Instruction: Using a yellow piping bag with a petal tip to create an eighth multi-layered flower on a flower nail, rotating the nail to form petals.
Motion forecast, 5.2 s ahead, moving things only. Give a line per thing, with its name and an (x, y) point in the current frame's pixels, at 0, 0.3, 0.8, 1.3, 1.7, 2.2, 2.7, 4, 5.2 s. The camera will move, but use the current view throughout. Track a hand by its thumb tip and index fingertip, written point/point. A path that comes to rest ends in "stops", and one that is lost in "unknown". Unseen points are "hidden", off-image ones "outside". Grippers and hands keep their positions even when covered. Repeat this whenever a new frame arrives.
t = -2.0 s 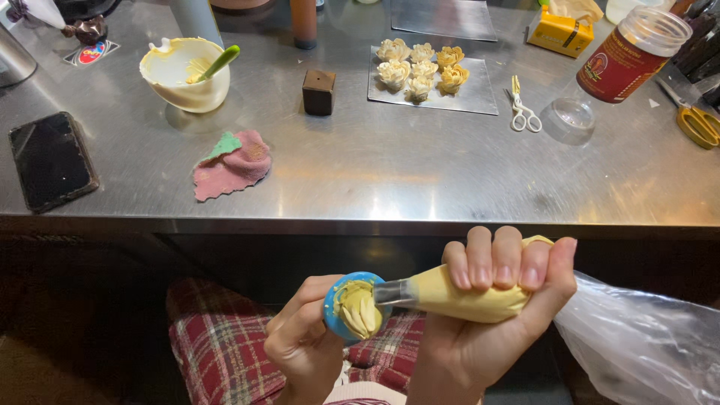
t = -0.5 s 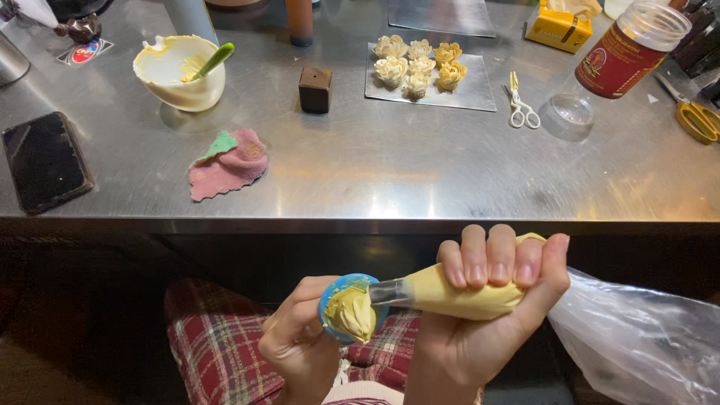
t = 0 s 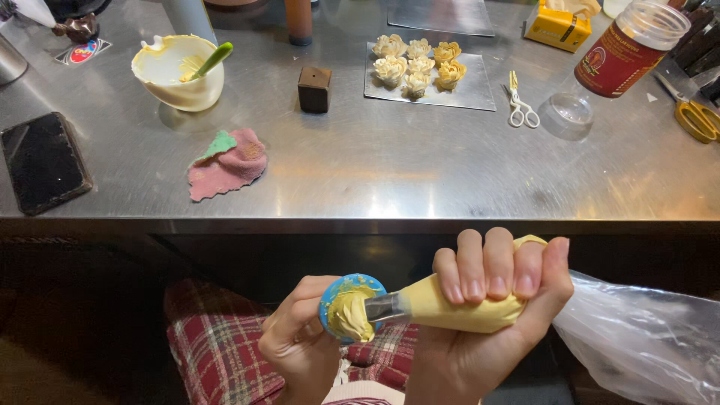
yellow piping bag: (461, 301) (462, 315) (463, 303) (455, 294) (458, 307) (459, 307) (466, 285) (464, 315) (455, 301)
right hand: (563, 250)/(519, 301) (569, 257)/(525, 318) (561, 252)/(520, 304) (548, 239)/(510, 289) (555, 245)/(517, 302) (556, 248)/(517, 303) (565, 245)/(521, 284) (567, 255)/(524, 312) (555, 244)/(510, 296)

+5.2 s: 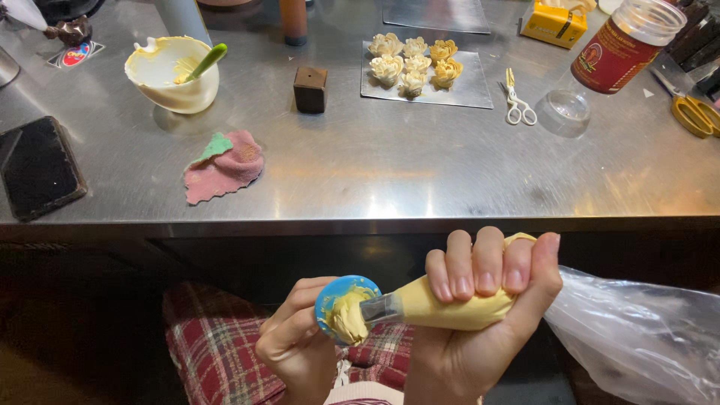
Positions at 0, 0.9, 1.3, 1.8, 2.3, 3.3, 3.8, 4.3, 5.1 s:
yellow piping bag: (452, 304) (461, 317) (459, 302) (455, 309) (464, 325) (467, 278) (468, 299) (466, 311) (470, 320)
blue flower nail with piped flower: (349, 308) (350, 309) (344, 315) (346, 311) (348, 310) (335, 275) (352, 302) stops
left hand: (348, 312)/(347, 320) (348, 312)/(346, 322) (341, 318)/(340, 327) (340, 312)/(341, 316) (339, 312)/(339, 321) (342, 290)/(335, 275) (354, 309)/(346, 310) stops
right hand: (552, 245)/(508, 299) (561, 254)/(520, 312) (559, 251)/(515, 300) (558, 250)/(510, 304) (570, 262)/(524, 328) (566, 246)/(521, 280) (574, 252)/(524, 297) (580, 261)/(522, 309) (583, 263)/(527, 321)

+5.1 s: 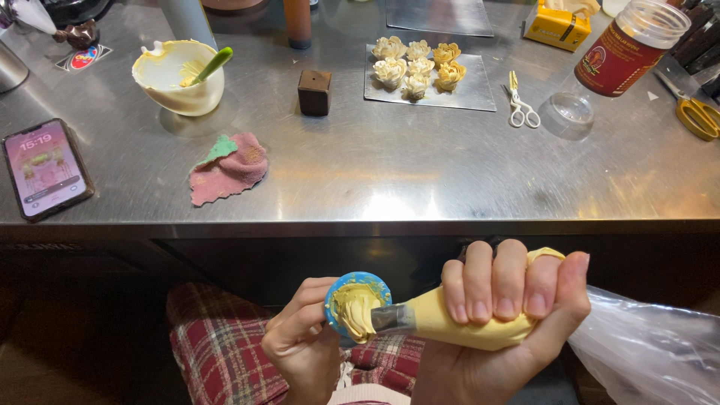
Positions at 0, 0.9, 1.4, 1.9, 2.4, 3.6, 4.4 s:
yellow piping bag: (472, 321) (468, 309) (471, 330) (473, 325) (472, 308) (468, 323) (626, 189)
blue flower nail with piped flower: (358, 305) (354, 307) (356, 307) (356, 309) (348, 316) (350, 315) (302, 95)
left hand: (360, 311)/(351, 315) (360, 316)/(344, 323) (359, 316)/(347, 319) (355, 315)/(347, 321) (344, 320)/(338, 326) (350, 316)/(339, 325) (308, 119)/(298, 107)
right hand: (585, 265)/(529, 322) (582, 263)/(521, 309) (590, 276)/(531, 337) (584, 270)/(532, 327) (579, 262)/(527, 306) (576, 266)/(527, 323) (616, 192)/(662, 153)

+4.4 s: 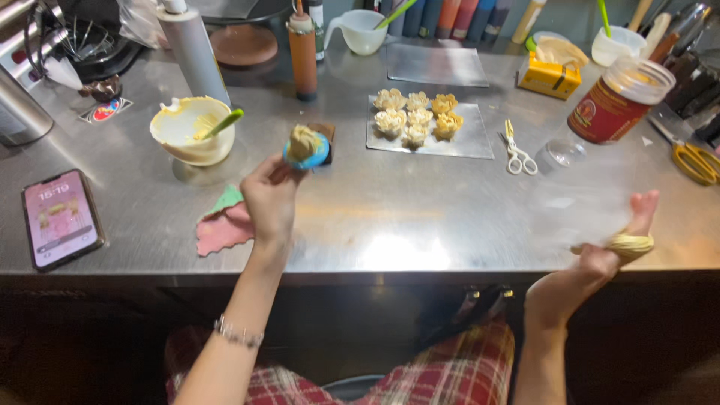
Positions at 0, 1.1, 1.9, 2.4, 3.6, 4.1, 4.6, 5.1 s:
yellow piping bag: (619, 244) (504, 196) stops
blue flower nail with piped flower: (306, 150) (313, 121) stops
smartphone: (61, 218) (61, 218) (114, 222) (225, 231) (238, 232) (232, 246) (225, 251) (251, 244)
left hand: (311, 170)/(302, 160) (301, 163)/(291, 148) (155, 220)/(92, 235) (210, 251)/(177, 218) (204, 266)/(185, 215) (205, 269)/(178, 230) (200, 261)/(177, 240) (213, 282)/(194, 224)
right hand: (607, 249)/(648, 212) (473, 179)/(466, 158) (196, 241)/(181, 226) (254, 282)/(250, 224) (267, 288)/(263, 231) (270, 303)/(266, 231) (264, 307)/(262, 235) (284, 300)/(281, 232)

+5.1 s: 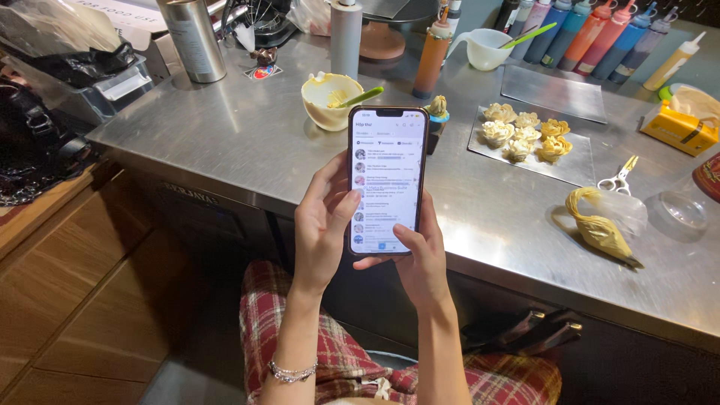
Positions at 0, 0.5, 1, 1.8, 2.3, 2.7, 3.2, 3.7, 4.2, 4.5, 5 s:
smartphone: (387, 181) (390, 181) (392, 179) (403, 177) (424, 178) (418, 178) stops
left hand: (362, 196)/(352, 155) (364, 199)/(356, 154) (362, 204)/(355, 151) (372, 220)/(356, 149) (398, 226)/(378, 157) (398, 229)/(370, 156) (408, 237)/(376, 160) (404, 233)/(369, 157) (402, 232)/(372, 157) (414, 235)/(379, 157) (389, 230)/(372, 157)
right hand: (399, 233)/(403, 184) (402, 232)/(408, 183) (398, 242)/(409, 184) (408, 247)/(421, 184) (423, 228)/(437, 186) (418, 243)/(435, 185) (422, 233)/(436, 188) (416, 243)/(435, 188) (416, 243)/(436, 188) (422, 228)/(437, 188) (414, 244)/(433, 187)

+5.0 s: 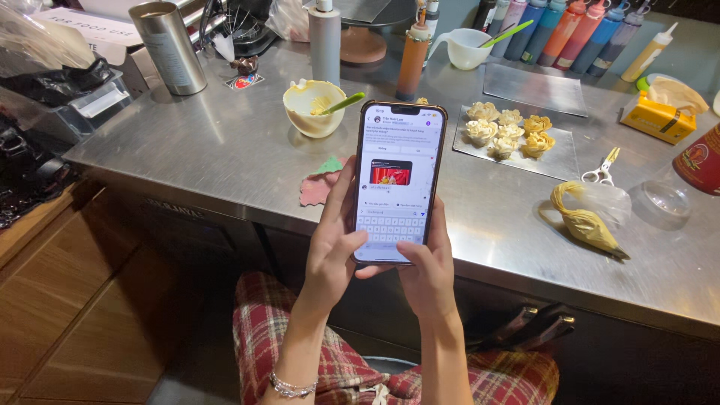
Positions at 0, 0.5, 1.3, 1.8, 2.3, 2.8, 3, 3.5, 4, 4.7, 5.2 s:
yellow piping bag: (586, 224) (586, 224) (586, 224) (603, 220) (689, 206) (514, 259) (523, 244) (429, 204) (384, 164) (455, 182) (501, 217)
smartphone: (397, 183) (401, 185) (328, 185) (202, 156) (200, 150) stops
pink and green cloth: (319, 182) (319, 182) (319, 182) (319, 182) (319, 182) (319, 182) (319, 182) (319, 182) (349, 178) (339, 184) (339, 184)
left hand: (372, 237)/(351, 163) (383, 242)/(358, 167) (303, 206)/(297, 171) (178, 130)/(184, 155) unknown
right hand: (399, 249)/(415, 190) (414, 228)/(414, 192) (360, 205)/(340, 183) (515, 204)/(538, 198) (673, 198)/(639, 217) (499, 197)/(476, 238) (533, 188)/(518, 132) (465, 176)/(443, 193) (428, 149)/(403, 164) (497, 176)/(459, 180) (529, 209)/(519, 227)

